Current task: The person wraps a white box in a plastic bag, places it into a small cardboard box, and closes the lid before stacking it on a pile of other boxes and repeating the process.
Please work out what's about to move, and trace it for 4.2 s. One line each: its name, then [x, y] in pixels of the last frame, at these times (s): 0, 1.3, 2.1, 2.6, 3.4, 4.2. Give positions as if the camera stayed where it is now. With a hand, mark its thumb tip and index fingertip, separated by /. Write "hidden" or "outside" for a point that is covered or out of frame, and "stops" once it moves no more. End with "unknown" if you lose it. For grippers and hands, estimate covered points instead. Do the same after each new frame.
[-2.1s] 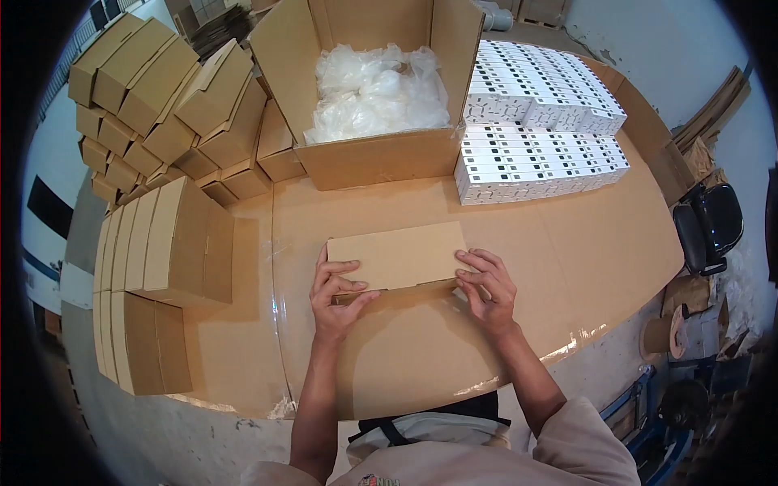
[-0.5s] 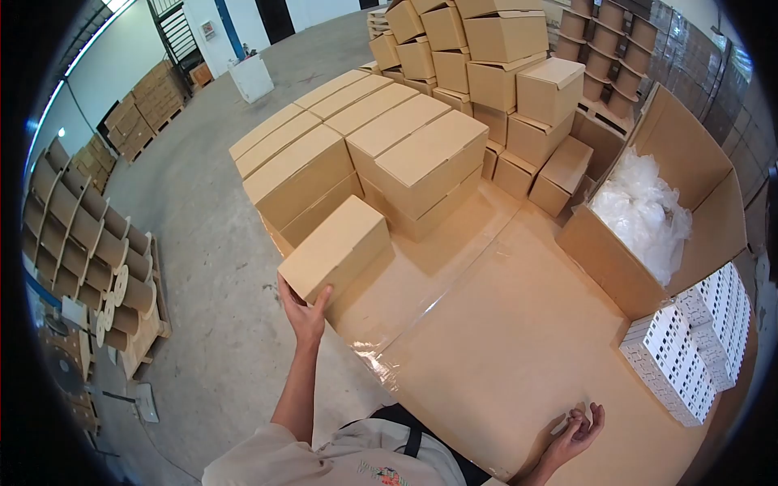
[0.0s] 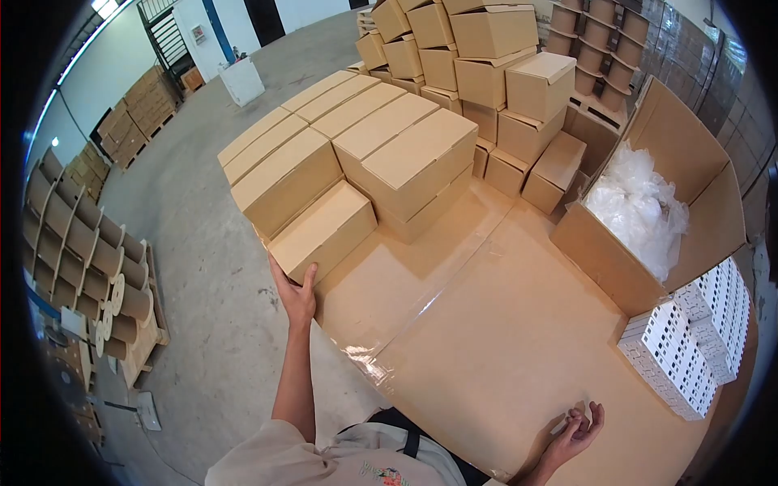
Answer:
small cardboard box with hinged lid: [554, 171] [554, 171] [559, 165] [563, 166] [540, 203] [510, 324]
left hand: [314, 266]/[271, 248] [379, 321]/[336, 285] [563, 205]/[557, 175] [556, 195]/[560, 180] [529, 246]/[534, 221] [465, 363]/[461, 340]
right hand: [582, 415]/[599, 404] [578, 417]/[594, 406] [583, 416]/[596, 407] [580, 415]/[593, 407] [578, 412]/[591, 404] [496, 366]/[524, 348]

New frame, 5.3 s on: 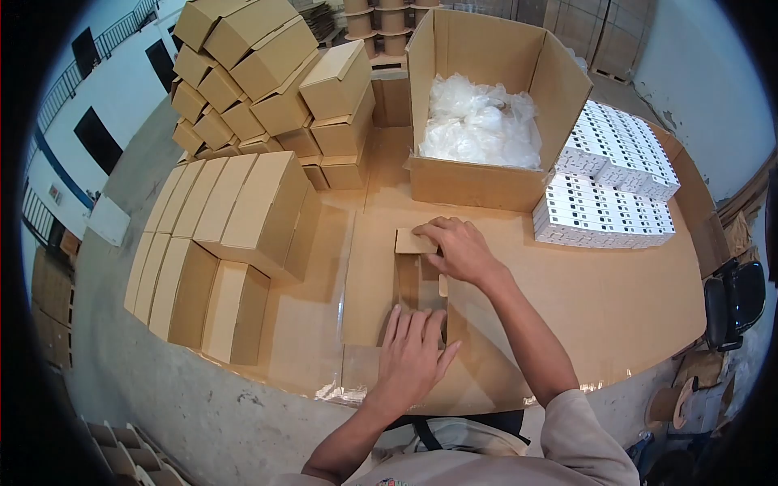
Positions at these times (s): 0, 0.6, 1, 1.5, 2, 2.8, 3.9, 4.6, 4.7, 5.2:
small cardboard box with hinged lid: [417, 290] [421, 292] [419, 287] [388, 233] [388, 230] stops
small white box with logo: hidden hidden hidden hidden hidden hidden [620, 181] [611, 196] [607, 199] [536, 224]
left hand: [453, 346]/[441, 316] [418, 396]/[385, 367] [445, 344]/[384, 328] [415, 285]/[360, 270] [413, 284]/[356, 265] [488, 282]/[483, 260] [491, 251]/[487, 232] [491, 252]/[488, 232] [489, 250]/[487, 233] [482, 230]/[477, 223]
right hand: [431, 255]/[420, 232] [451, 240]/[452, 230] [454, 290]/[456, 282] [475, 285]/[481, 270] [476, 285]/[482, 271] [566, 260]/[564, 247] [623, 185]/[628, 172] [618, 204]/[621, 189] [613, 207]/[617, 193] [542, 230]/[546, 213]

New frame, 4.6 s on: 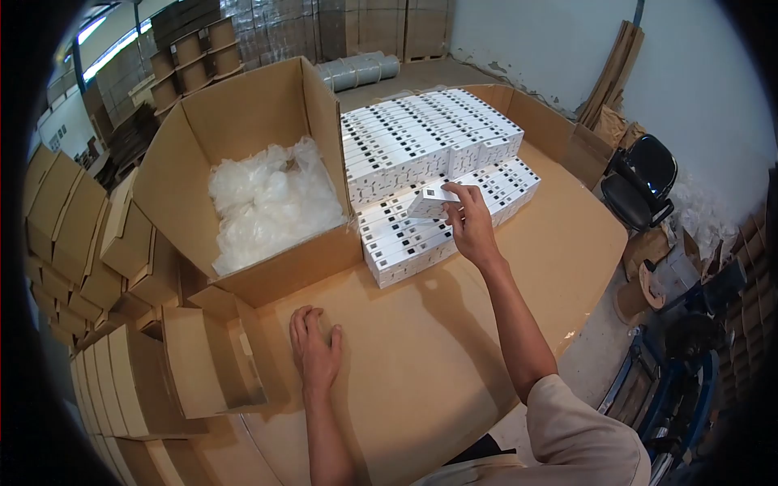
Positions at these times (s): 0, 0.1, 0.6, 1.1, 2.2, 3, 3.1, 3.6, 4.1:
small white box with logo: [434, 203] [427, 213] [353, 291] [330, 312] [321, 308] stops
left hand: [336, 331]/[321, 314] [333, 330]/[320, 315] [312, 317]/[305, 311] [297, 313]/[307, 309] [311, 327]/[297, 312] [301, 333]/[281, 318] [294, 335]/[276, 322] [235, 189]/[219, 185] [231, 184]/[229, 183]
right hand: [447, 206]/[443, 189] [440, 216]/[437, 198] [365, 292]/[358, 274] [340, 318]/[340, 301] [345, 311]/[349, 307] [353, 314]/[351, 298] stops

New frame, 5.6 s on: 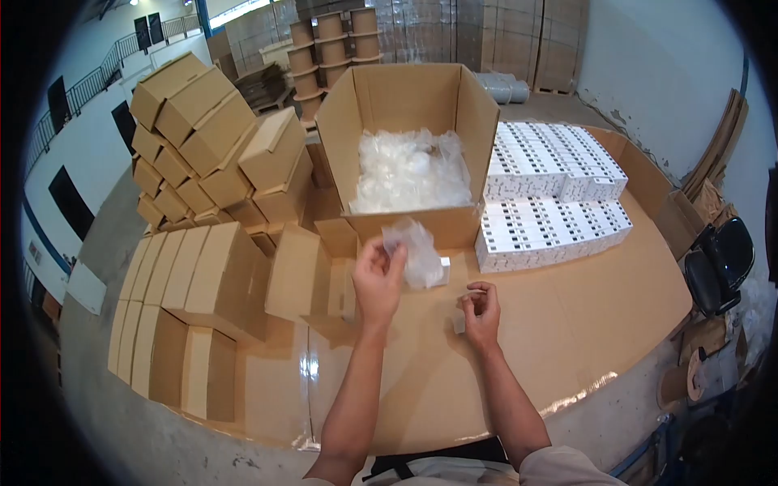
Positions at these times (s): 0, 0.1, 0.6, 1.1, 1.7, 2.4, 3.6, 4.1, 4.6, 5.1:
clear plastic bag: [413, 253] [425, 294] [428, 310] [433, 310] [436, 309] [453, 300] [437, 313] [428, 310] [433, 315] [433, 315]
left hand: [400, 249]/[395, 241] [412, 285]/[409, 277] [419, 293]/[423, 295] [406, 287]/[413, 290] [402, 286]/[407, 286] [440, 321]/[442, 303] [412, 291]/[416, 302] [401, 287]/[407, 298] [435, 305]/[419, 293] [433, 305]/[419, 291]
right hand: [466, 302]/[472, 289] [462, 304]/[471, 292] [439, 303]/[442, 302] [453, 293]/[455, 290] [452, 304]/[461, 308] [484, 281]/[478, 293] [464, 290]/[461, 300] [440, 297]/[444, 300] [450, 291]/[453, 283] [446, 300]/[448, 295]

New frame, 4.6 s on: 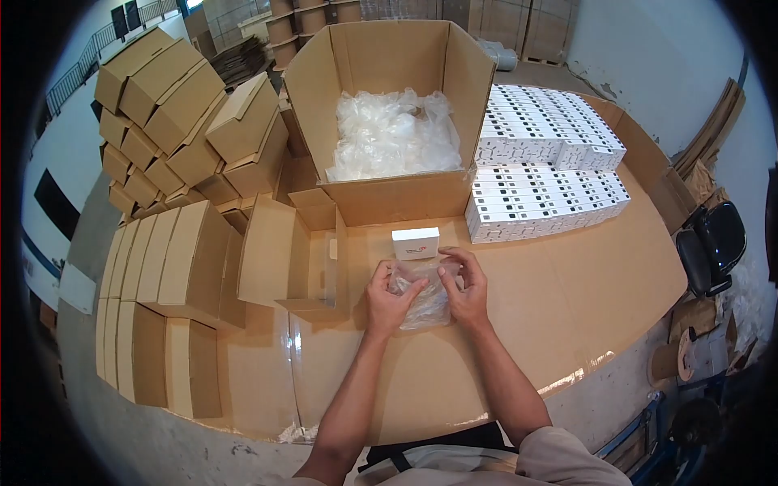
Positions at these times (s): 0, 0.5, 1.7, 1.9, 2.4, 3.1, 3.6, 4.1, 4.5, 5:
small white box with logo: [416, 243] [416, 243] [416, 243] [416, 243] [416, 243] [416, 246] [429, 238] [456, 215] [443, 225] [422, 244]
left hand: [424, 282]/[406, 268] [422, 281]/[406, 266] [426, 302]/[414, 286] [428, 302]/[414, 287] [424, 296]/[411, 289] [422, 298]/[410, 287] [422, 296]/[409, 287] [423, 294]/[410, 285] [420, 290]/[408, 281] [417, 288]/[407, 278]
right hand: [440, 266]/[444, 257] [436, 275]/[438, 270] [422, 287]/[422, 275] [418, 282]/[418, 274] [463, 246]/[464, 234] [434, 250]/[433, 235] [449, 244]/[451, 230] [477, 236]/[484, 232] [467, 243]/[475, 240] [452, 254]/[460, 250]

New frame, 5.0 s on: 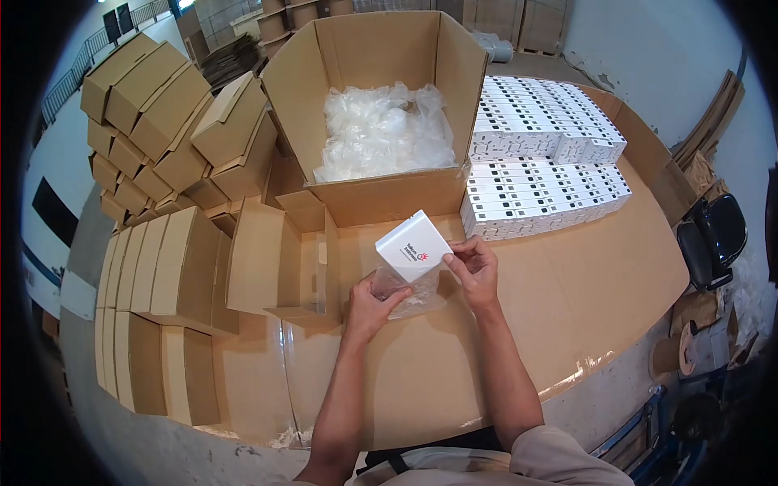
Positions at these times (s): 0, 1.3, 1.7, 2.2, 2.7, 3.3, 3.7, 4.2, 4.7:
small white box with logo: [413, 247] [413, 257] [403, 260] [408, 259] [414, 261] [411, 263] [409, 278] [406, 287] [407, 291]
clear plastic bag: [407, 289] [408, 298] [405, 302] [410, 302] [414, 303] [415, 300] [411, 299] [405, 298] [405, 286]
left hand: [410, 292]/[400, 281] [405, 287]/[402, 276] [389, 270]/[394, 269] [375, 265]/[388, 264] [384, 268]/[382, 265] [378, 268]/[381, 266] [377, 266]/[379, 264] stops
right hand: [445, 256]/[454, 251] [440, 254]/[445, 247] [418, 289]/[425, 241] [423, 273]/[429, 239] [430, 266]/[435, 238] [424, 278]/[430, 238] [425, 274]/[423, 254] [419, 279]/[416, 268] [421, 277]/[419, 270]

